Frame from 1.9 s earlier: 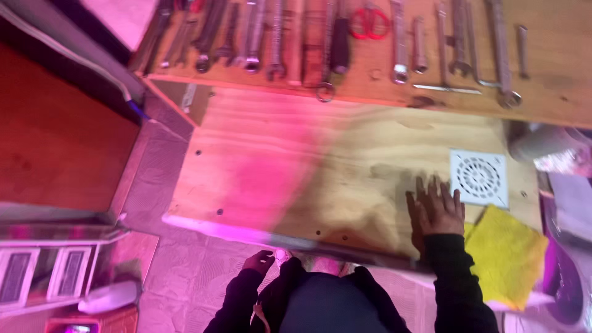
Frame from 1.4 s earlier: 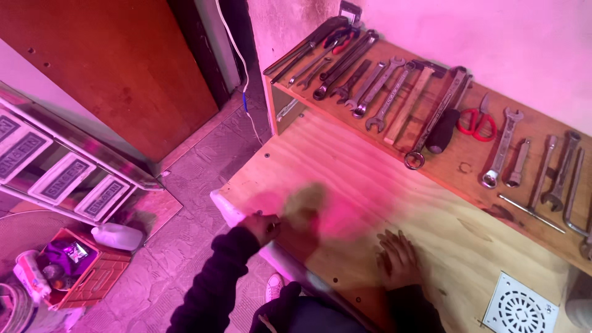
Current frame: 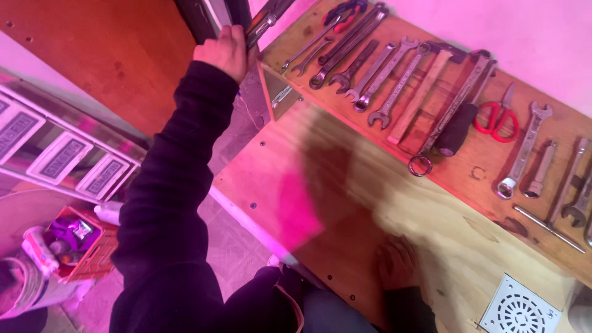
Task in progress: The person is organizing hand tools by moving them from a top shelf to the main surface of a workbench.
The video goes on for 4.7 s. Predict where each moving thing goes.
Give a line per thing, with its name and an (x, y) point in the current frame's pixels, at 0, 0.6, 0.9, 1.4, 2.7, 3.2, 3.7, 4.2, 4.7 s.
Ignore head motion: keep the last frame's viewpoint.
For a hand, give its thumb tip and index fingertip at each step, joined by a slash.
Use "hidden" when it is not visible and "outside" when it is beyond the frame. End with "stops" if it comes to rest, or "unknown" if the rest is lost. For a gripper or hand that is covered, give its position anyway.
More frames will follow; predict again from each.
long dark water pump pliers: (262, 22) (236, 135) (254, 149) (253, 146) hidden hidden (262, 144) stops
red and blue cutting pliers: (346, 13) hidden hidden hidden (356, 7) (356, 7) (312, 75) (270, 139) (281, 149)
left hand: (258, 43)/(236, 39) (219, 170)/(204, 161) (242, 173)/(228, 169) (243, 169)/(231, 160) (354, 21)/outside (356, 14)/(347, 2) unknown

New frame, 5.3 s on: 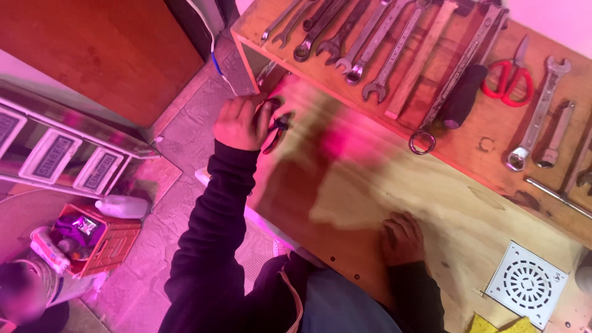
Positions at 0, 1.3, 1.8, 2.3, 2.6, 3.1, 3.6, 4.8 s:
long thin silver wrench: (281, 19) (265, 2) (246, 141) (260, 147) stops
small silver combination wrench: (293, 24) (293, 24) (293, 24) (293, 24) (293, 24) (293, 24) (306, 2) (252, 164)
left hand: (269, 103)/(266, 95) (260, 14)/(255, 8) (241, 154)/(236, 150) (250, 164)/(247, 157) (252, 156)/(245, 148) (299, 22)/(298, 2) (300, 16)/(305, 1) (249, 171)/(251, 165)

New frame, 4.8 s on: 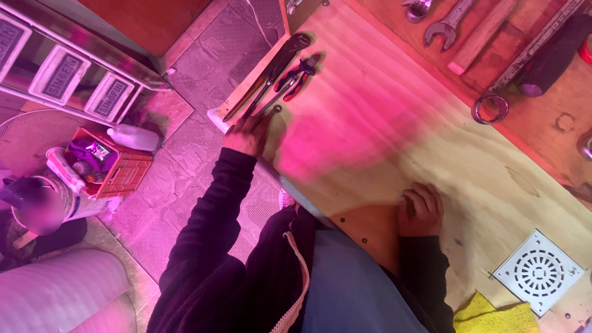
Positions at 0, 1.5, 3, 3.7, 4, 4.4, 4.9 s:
slim dark ring wrench: hidden outside (306, 100) (309, 109) stops
left hand: (266, 122)/(270, 114) outside (300, 110)/(296, 99) (318, 67)/(315, 54) outside outside outside

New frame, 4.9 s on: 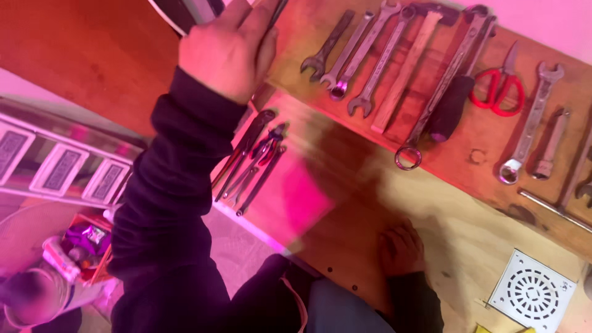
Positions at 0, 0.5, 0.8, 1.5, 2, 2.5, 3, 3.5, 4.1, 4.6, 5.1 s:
long dark ring wrench: (276, 14) (259, 149) (276, 172) (279, 167) (273, 181) stops
dark single open-end wrench: (327, 46) (327, 46) (327, 46) (327, 46) (327, 46) (346, 24) (323, 17) (279, 156) (281, 190) (282, 195) (284, 201)
left hand: (275, 30)/outside (241, 186)/(244, 170) (264, 189)/(266, 180) (279, 180)/(272, 170) (321, 55)/(312, 34) (338, 35)/(327, 30) (326, 34)/(307, 28) (277, 171)/(270, 157) (280, 198)/(282, 186) (290, 179)/(285, 170) (346, 35)/(335, 25)
right hand: (384, 235)/(384, 232) (377, 236)/(380, 230) (377, 232)/(379, 229) (377, 232)/(379, 228) (382, 232)/(381, 226) (382, 232)/(382, 225) (384, 231)/(383, 225) (378, 231)/(380, 225) (379, 231)/(380, 227) (380, 233)/(382, 227) (414, 286)/(416, 280)

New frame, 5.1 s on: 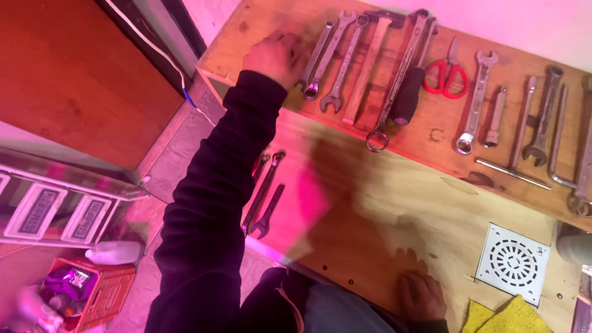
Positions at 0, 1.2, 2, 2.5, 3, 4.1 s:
short silver combination wrench: (315, 56) (290, 134) (282, 207) (281, 214) stops
shiny silver combination wrench: (328, 55) (328, 55) (328, 55) (328, 55) (334, 46) (293, 150)
left hand: (307, 54)/(296, 46) (286, 147)/(281, 136) (286, 217)/(282, 207) (281, 177)/(277, 171) (335, 63)/(321, 45) (288, 180)/(289, 157)

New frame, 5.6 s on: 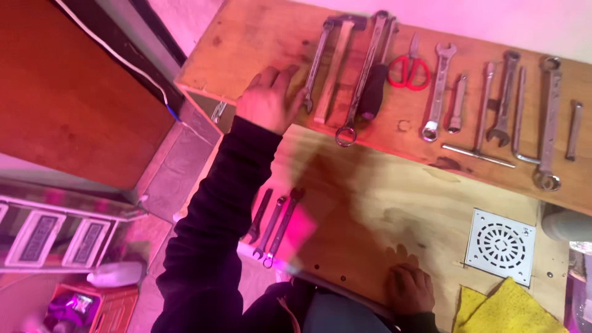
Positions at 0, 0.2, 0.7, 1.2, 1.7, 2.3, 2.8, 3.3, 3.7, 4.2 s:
long silver combination wrench: (316, 65) (320, 53) (322, 49) (285, 128) (295, 210) (303, 208) (296, 226) stops
wooden-handled hammer: (334, 70) (334, 70) (334, 70) (334, 70) (334, 70) (334, 70) (334, 70) (336, 64) (334, 66) (289, 109)
left hand: (303, 90)/(295, 70) (327, 60)/(312, 36) (325, 58)/(326, 33) (292, 128)/(288, 94) (298, 221)/(300, 197) (303, 214)/(304, 197) (305, 178)/(301, 167) (350, 43)/(337, 25) (346, 53)/(334, 46) (298, 105)/(291, 68)

